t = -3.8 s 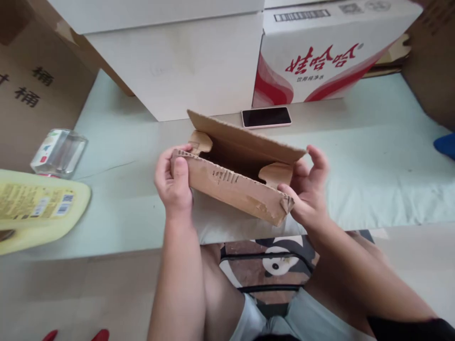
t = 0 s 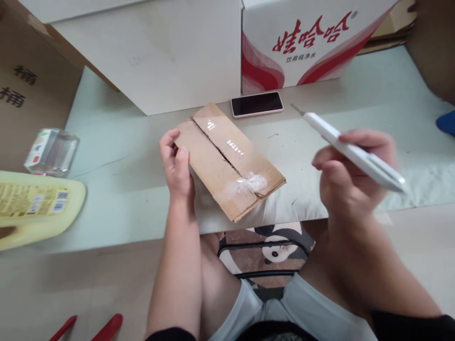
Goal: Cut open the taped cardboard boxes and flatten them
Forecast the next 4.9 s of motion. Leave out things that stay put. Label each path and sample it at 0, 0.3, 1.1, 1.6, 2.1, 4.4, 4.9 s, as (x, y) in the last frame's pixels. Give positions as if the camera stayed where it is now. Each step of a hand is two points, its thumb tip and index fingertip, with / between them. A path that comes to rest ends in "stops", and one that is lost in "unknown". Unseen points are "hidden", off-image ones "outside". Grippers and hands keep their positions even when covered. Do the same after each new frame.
white utility knife: (307, 181) (337, 221) (304, 234) (300, 233) (326, 255) (289, 159) (279, 154)
left hand: (183, 148)/(176, 133) (183, 148)/(176, 134) (183, 149)/(177, 133) (188, 149)/(181, 135) (189, 147)/(183, 134) (194, 152)/(192, 151) (174, 148)/(183, 145)

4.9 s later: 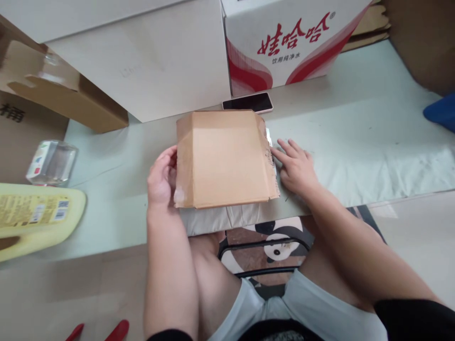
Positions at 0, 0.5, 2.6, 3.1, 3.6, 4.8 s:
small brown cardboard box: (224, 159) (228, 156) (226, 157) outside outside hidden
small brown cardboard box: (75, 95) (75, 95) (75, 95) (75, 95) (75, 95) (68, 103)
left hand: (166, 152)/(176, 149) (170, 161)/(175, 145) (145, 157)/(154, 150) (128, 159)/(137, 162) (111, 164)/(122, 165) (57, 199)/(60, 211)
right hand: (283, 166)/(268, 150) (270, 208)/(260, 164) (285, 172)/(281, 171) outside (333, 100)/(326, 103) (75, 125)/(61, 121)

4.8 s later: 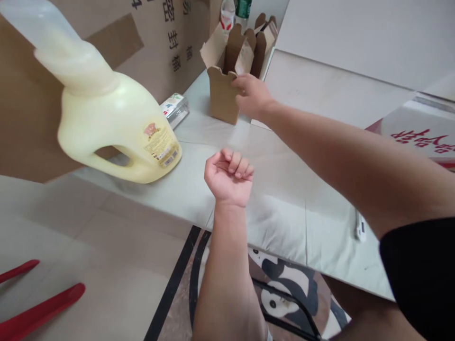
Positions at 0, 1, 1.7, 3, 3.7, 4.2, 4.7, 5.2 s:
small brown cardboard box: (229, 81) (380, 212) (397, 221) (393, 162) (381, 207) (392, 211) (358, 205) (360, 205)
white utility knife: (360, 225) (360, 225) (360, 225) (360, 225) (360, 225) (360, 225) (360, 225) (381, 213)
left hand: (220, 151)/(225, 163) (329, 165)/(321, 168) (344, 171)/(329, 161) (324, 167)/(318, 171) (326, 167)/(312, 162) (339, 184)/(335, 159) (334, 184)/(324, 160) (334, 184)/(323, 159)

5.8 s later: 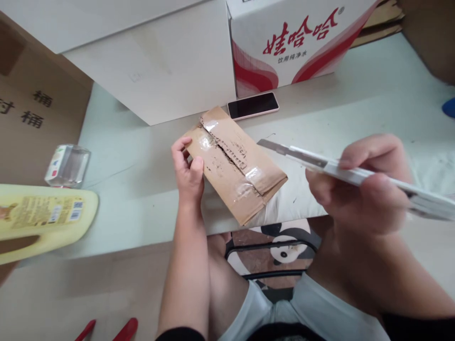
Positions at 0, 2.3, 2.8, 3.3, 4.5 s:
small brown cardboard box: (235, 166) (226, 161) (232, 158) (232, 155) (228, 158)
white utility knife: (355, 176) (268, 164) stops
right hand: (359, 177)/(337, 171) (273, 176)/(259, 170) (282, 172)/(275, 140) (285, 169)/(273, 178) (302, 149)/(296, 155)

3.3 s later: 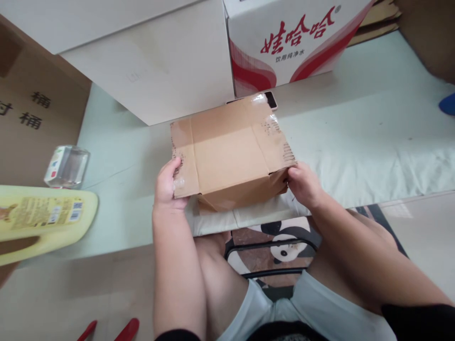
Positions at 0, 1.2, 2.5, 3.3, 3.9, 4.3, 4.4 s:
small brown cardboard box: (229, 153) (225, 157) hidden (309, 28) hidden hidden hidden
small brown cardboard box: hidden (84, 119) (84, 119) (84, 119) (93, 128) (179, 192) (208, 193)
left hand: (180, 157)/(183, 158) (156, 151)/(174, 149) (148, 153)/(160, 155) (99, 182)/(108, 184) (65, 211)/(76, 211) unknown
right hand: (283, 168)/(271, 176) (299, 147)/(294, 153) unknown

